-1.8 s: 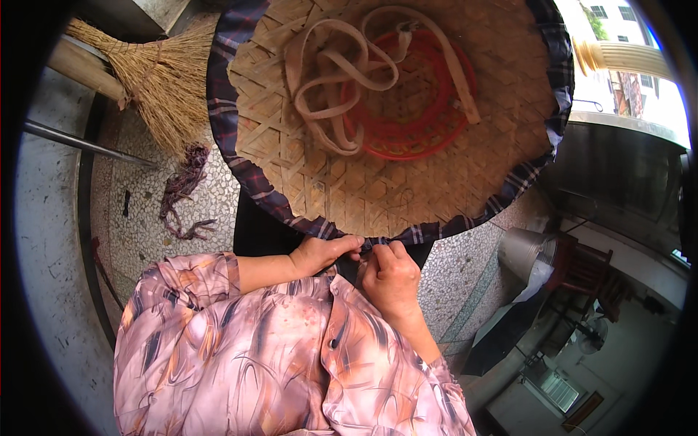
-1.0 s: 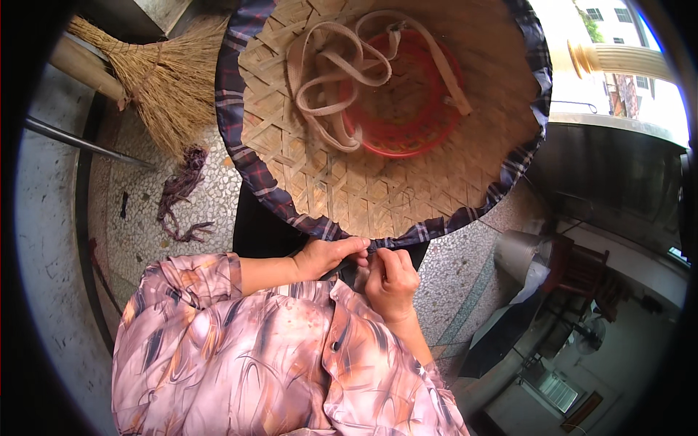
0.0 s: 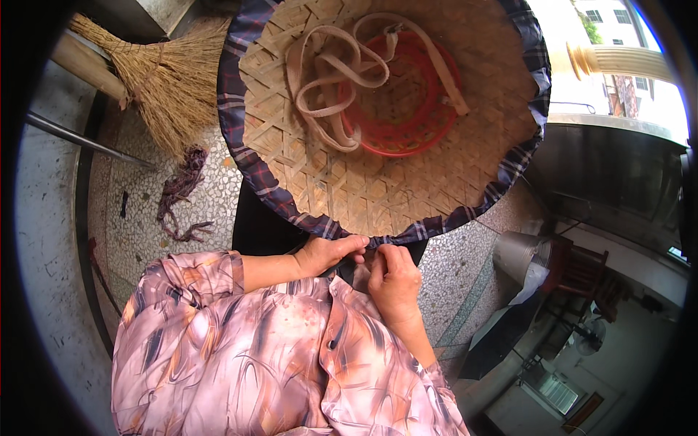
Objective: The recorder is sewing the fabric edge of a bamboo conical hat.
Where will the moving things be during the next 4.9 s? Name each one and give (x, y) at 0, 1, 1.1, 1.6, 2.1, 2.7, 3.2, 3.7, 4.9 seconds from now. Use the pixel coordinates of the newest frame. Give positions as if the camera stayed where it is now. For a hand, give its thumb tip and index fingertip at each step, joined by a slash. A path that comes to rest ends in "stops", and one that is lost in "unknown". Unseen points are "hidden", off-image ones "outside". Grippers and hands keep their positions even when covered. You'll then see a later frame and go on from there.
bamboo conical hat with plaid fabric edge: (384, 104) (383, 103) (383, 103) (385, 103) (388, 103) (379, 99) (382, 98) (408, 96) (418, 86)
left hand: (359, 240)/(366, 247) (360, 242)/(366, 249) (360, 242)/(366, 250) (361, 242)/(367, 250) (358, 246)/(364, 248) (369, 241)/(373, 255) (369, 240)/(367, 253) (371, 239)/(368, 247) (371, 238)/(372, 227)
right hand: (379, 255)/(379, 251) (372, 261)/(382, 260) (373, 261)/(382, 260) (374, 261)/(383, 259) (374, 259)/(377, 258) (381, 245)/(385, 243) (379, 249)/(382, 246) (381, 228)/(389, 231) (376, 222)/(381, 225)

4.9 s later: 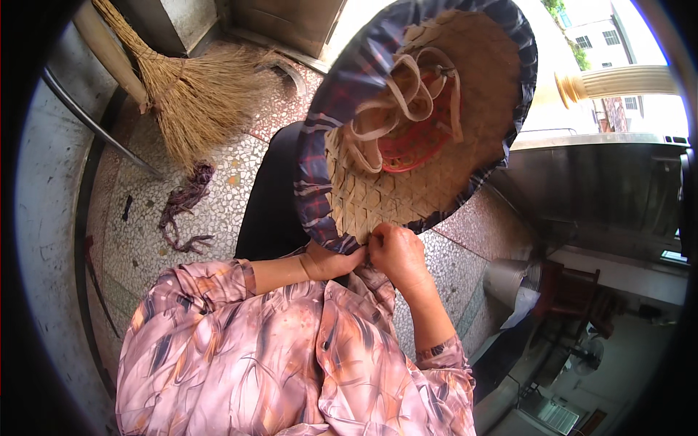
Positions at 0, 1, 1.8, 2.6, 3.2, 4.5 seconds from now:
bamboo conical hat with plaid fabric edge: (412, 118) (390, 116) (381, 119) stops
sewing needle with thread: hidden (376, 201) (525, 237) hidden hidden hidden
left hand: (368, 250)/(369, 242) (360, 243)/(354, 250) (352, 242)/(352, 249) (346, 259)/(332, 257) (329, 248)/(340, 234) (324, 245)/(335, 226)
right hand: (373, 235)/(377, 240) (382, 198)/(378, 198) (526, 252)/(526, 237) (367, 248)/(366, 241) (366, 248)/(366, 242) (351, 248)/(352, 244)

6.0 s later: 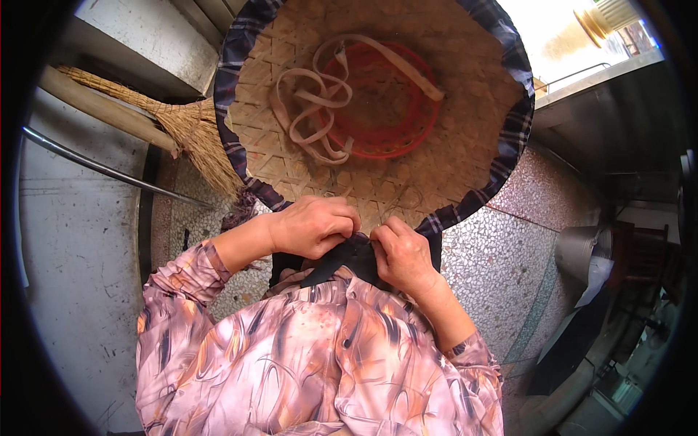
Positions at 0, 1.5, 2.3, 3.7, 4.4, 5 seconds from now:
bamboo conical hat with plaid fabric edge: (374, 105) (374, 105) (377, 102) (381, 110) (380, 112) (385, 117)
left hand: (341, 242)/(346, 237) (341, 242)/(347, 234) (345, 230)/(350, 208) (361, 238)/(370, 247) (365, 242)/(376, 247) (366, 247)/(377, 250)
right hand: (377, 243)/(380, 242) (375, 242)/(376, 239) (370, 241)/(372, 234) (413, 250)/(408, 244) (398, 253)/(400, 249) (410, 258)/(409, 251)

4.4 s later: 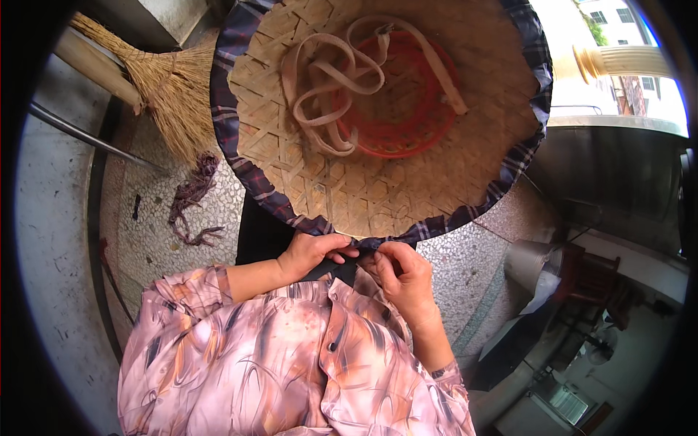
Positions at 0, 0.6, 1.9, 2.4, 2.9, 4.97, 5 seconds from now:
sewing needle with thread: (374, 251) (380, 253) (469, 119) (403, 212) (374, 250) hidden hidden
right hand: (380, 255)/(383, 251) (390, 261)/(391, 253) (484, 128)/(462, 106) (437, 180)/(435, 168) (384, 254)/(382, 246) stops

